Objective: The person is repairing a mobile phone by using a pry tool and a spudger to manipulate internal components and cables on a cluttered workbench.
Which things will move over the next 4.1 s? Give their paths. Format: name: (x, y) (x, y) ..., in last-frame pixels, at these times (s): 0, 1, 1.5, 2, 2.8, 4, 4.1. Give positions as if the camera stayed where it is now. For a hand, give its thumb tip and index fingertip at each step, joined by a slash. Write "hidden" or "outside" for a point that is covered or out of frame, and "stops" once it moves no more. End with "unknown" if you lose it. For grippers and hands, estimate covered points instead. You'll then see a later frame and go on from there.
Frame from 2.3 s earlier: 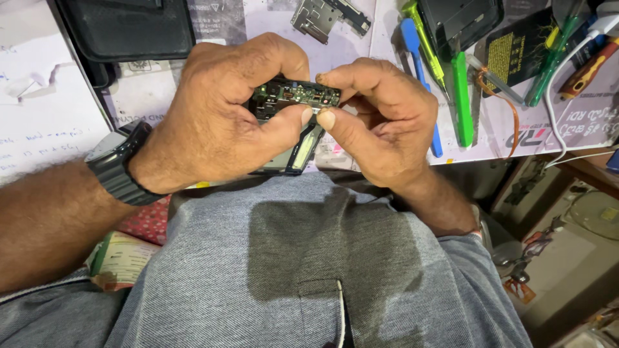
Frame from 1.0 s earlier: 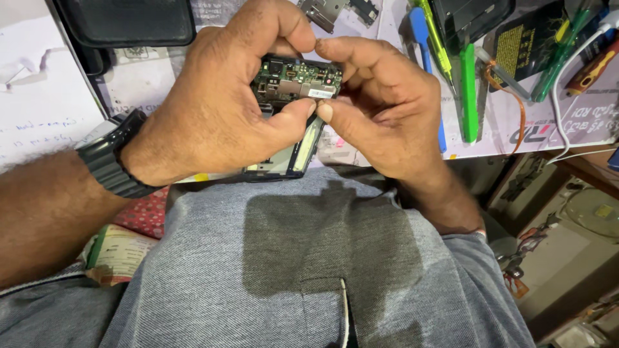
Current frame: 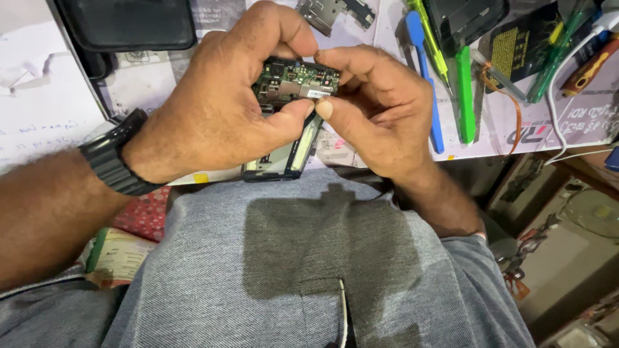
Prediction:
left hand: (310, 102)/(306, 48) (309, 87)/(306, 59) (301, 90)/(306, 46) (307, 84)/(312, 31) (298, 95)/(314, 18) (300, 88)/(306, 48) (297, 86)/(302, 46)
right hand: (325, 102)/(327, 66) (321, 88)/(325, 79) (324, 87)/(324, 73) (323, 93)/(326, 63) (336, 92)/(338, 56) (314, 66)/(332, 57) (314, 68)/(331, 58)

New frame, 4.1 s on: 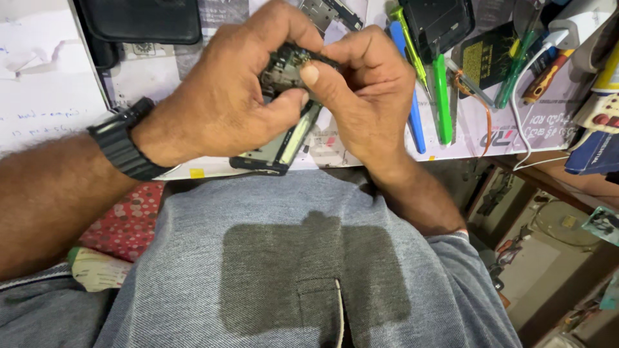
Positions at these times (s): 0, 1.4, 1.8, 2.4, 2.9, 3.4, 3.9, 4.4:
opened phone with exposed circuit board: (284, 113) (283, 113) (288, 116) (285, 107) (296, 97) (289, 113) (291, 113) (285, 110)
left hand: (298, 90)/(304, 53) (278, 95)/(306, 47) (289, 98)/(322, 23) (285, 97)/(321, 28) (295, 99)/(319, 39) (290, 109)/(317, 73) (271, 101)/(316, 47) (276, 95)/(312, 48)
right hand: (313, 74)/(327, 66) (310, 82)/(325, 71) (314, 88)/(314, 62) (321, 98)/(320, 61) (344, 93)/(340, 68) (357, 101)/(368, 69) (345, 105)/(360, 80) (446, 32)/outside

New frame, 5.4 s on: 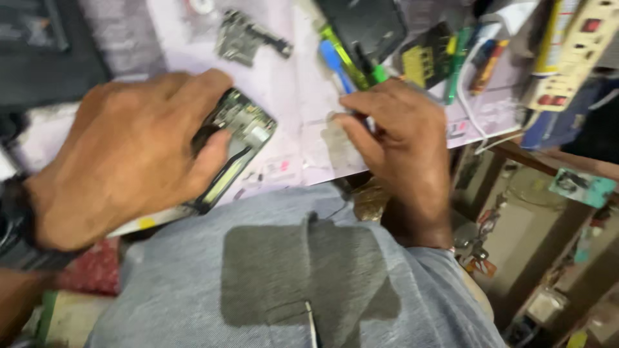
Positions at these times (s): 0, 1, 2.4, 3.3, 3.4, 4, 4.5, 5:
metal motherboard shield with black edge: (250, 40) (250, 40) (250, 40) (251, 57) (250, 61) (248, 114) stops
left hand: (222, 140)/(223, 82) (213, 128)/(214, 73) (201, 126)/(206, 74) (190, 120)/(191, 59) (187, 123)/(185, 70) (196, 118)/(201, 108) (207, 125)/(204, 115) (206, 127)/(203, 118)
right hand: (333, 118)/(343, 99) (293, 146)/(298, 139) (288, 108)/(293, 91) (276, 67)/(265, 35) (276, 71)/(266, 35) (270, 137)/(267, 109) (267, 139)/(263, 114) (268, 139)/(264, 116)

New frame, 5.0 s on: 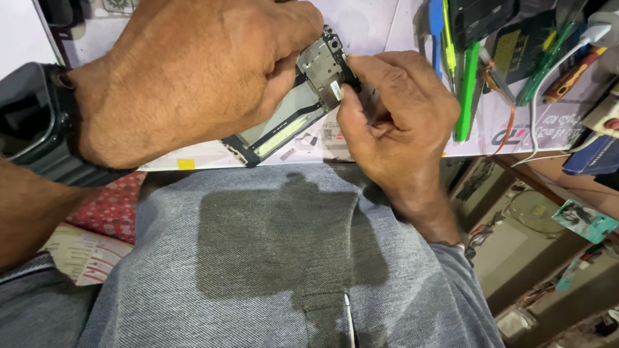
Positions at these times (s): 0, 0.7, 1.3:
metal motherboard shield with black edge: (326, 60) (348, 27) (355, 13)
left hand: (289, 58)/(289, 46) (275, 56)/(283, 6) (272, 45)/outside
right hand: (346, 93)/(356, 63) (372, 61)/(380, 30) (372, 37)/(384, 8)

